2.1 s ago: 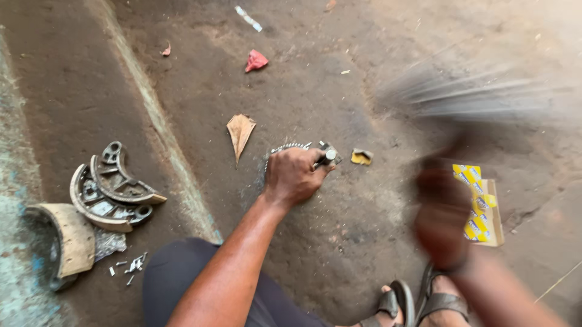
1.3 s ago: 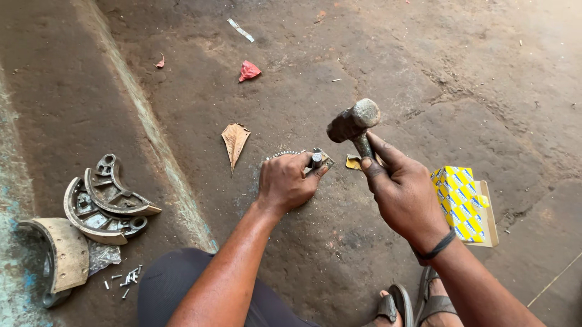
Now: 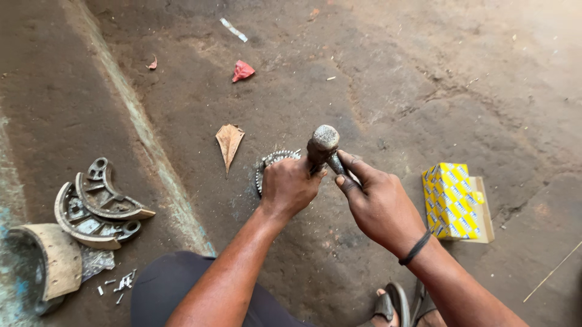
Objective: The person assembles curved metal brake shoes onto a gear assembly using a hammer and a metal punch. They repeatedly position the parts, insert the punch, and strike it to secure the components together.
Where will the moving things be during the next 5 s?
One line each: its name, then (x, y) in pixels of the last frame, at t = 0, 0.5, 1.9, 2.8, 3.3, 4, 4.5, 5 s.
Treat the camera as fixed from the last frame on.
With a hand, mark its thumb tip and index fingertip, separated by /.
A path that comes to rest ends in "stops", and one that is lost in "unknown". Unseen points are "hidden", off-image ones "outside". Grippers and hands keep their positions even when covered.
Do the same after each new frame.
metal hammer: (334, 161) (344, 161) (374, 224) stops
steel punch: (314, 167) (314, 164) (275, 168) (242, 146) (234, 139) (301, 153) (307, 155) (305, 157)
curved metal brake shoe: hidden hidden (286, 155) (284, 169) (286, 169) (305, 179) stops
left hand: (322, 172)/(311, 170) (324, 167)/(307, 168) (291, 166)/(278, 148) (263, 146)/(251, 141) (256, 139)/(249, 138) (312, 162)/(303, 149) (314, 162)/(308, 155) (316, 162)/(307, 161)
right hand: (340, 177)/(340, 149) (355, 183)/(355, 157) (320, 156)/(324, 154) (317, 174)/(314, 171) (318, 172)/(315, 168) (321, 186)/(319, 189) (313, 185)/(310, 184) (315, 184)/(310, 184)

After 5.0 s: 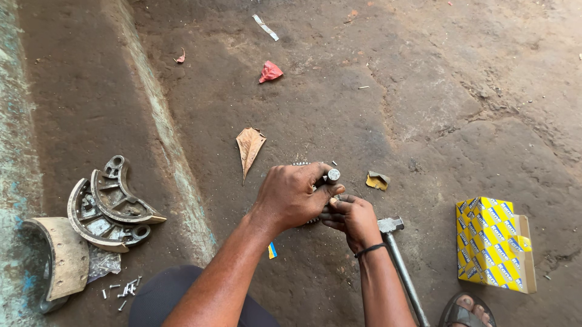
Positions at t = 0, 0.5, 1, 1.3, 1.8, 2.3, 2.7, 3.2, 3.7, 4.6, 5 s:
metal hammer: (398, 258) (398, 258) (398, 258) (398, 258) (398, 258) (390, 249) (392, 229) (411, 196) outside (380, 205) (565, 124)
steel punch: (329, 177) (327, 176) (332, 176) (334, 182) (330, 175) (338, 181) (341, 186) (346, 186) (346, 184) (342, 187) (340, 181)
left hand: (341, 185)/(330, 182) (340, 185)/(331, 177) (343, 184)/(333, 176) (343, 190)/(332, 187) (338, 187)/(322, 182) (346, 195)/(332, 185) (351, 197)/(340, 187) (354, 199)/(343, 187) (353, 197)/(346, 185) (347, 191)/(336, 186) (344, 191)/(332, 187)
right hand: (335, 200)/(329, 199) (338, 200)/(332, 200) (338, 200)/(332, 201) (337, 201)/(330, 199) (334, 199)/(333, 194) (377, 225)/(392, 219) (386, 227)/(396, 230) (393, 198)/(405, 175) (529, 221)/(534, 178) (379, 212)/(376, 191) (505, 174)/(503, 152)

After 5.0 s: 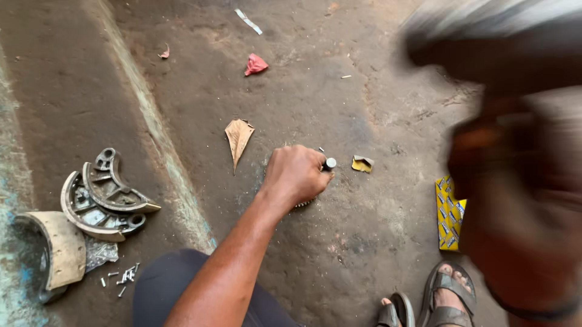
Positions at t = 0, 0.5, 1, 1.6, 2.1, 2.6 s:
metal hammer: (505, 82) (390, 149) (390, 145) (378, 149) (485, 85) (380, 175)
steel punch: (327, 164) (321, 155) (327, 163) (328, 163) (330, 165) (316, 149)
left hand: (332, 173)/(320, 171) (333, 165)/(319, 168) (333, 173)/(319, 173) (335, 174)/(322, 169) (335, 172)/(323, 173) (327, 155)/(313, 157)
right hand: (465, 135)/(464, 116) (383, 163)/(391, 141) (385, 157)/(395, 134) (373, 162)/(384, 140) (452, 150)/(440, 166) (378, 181)/(384, 165)

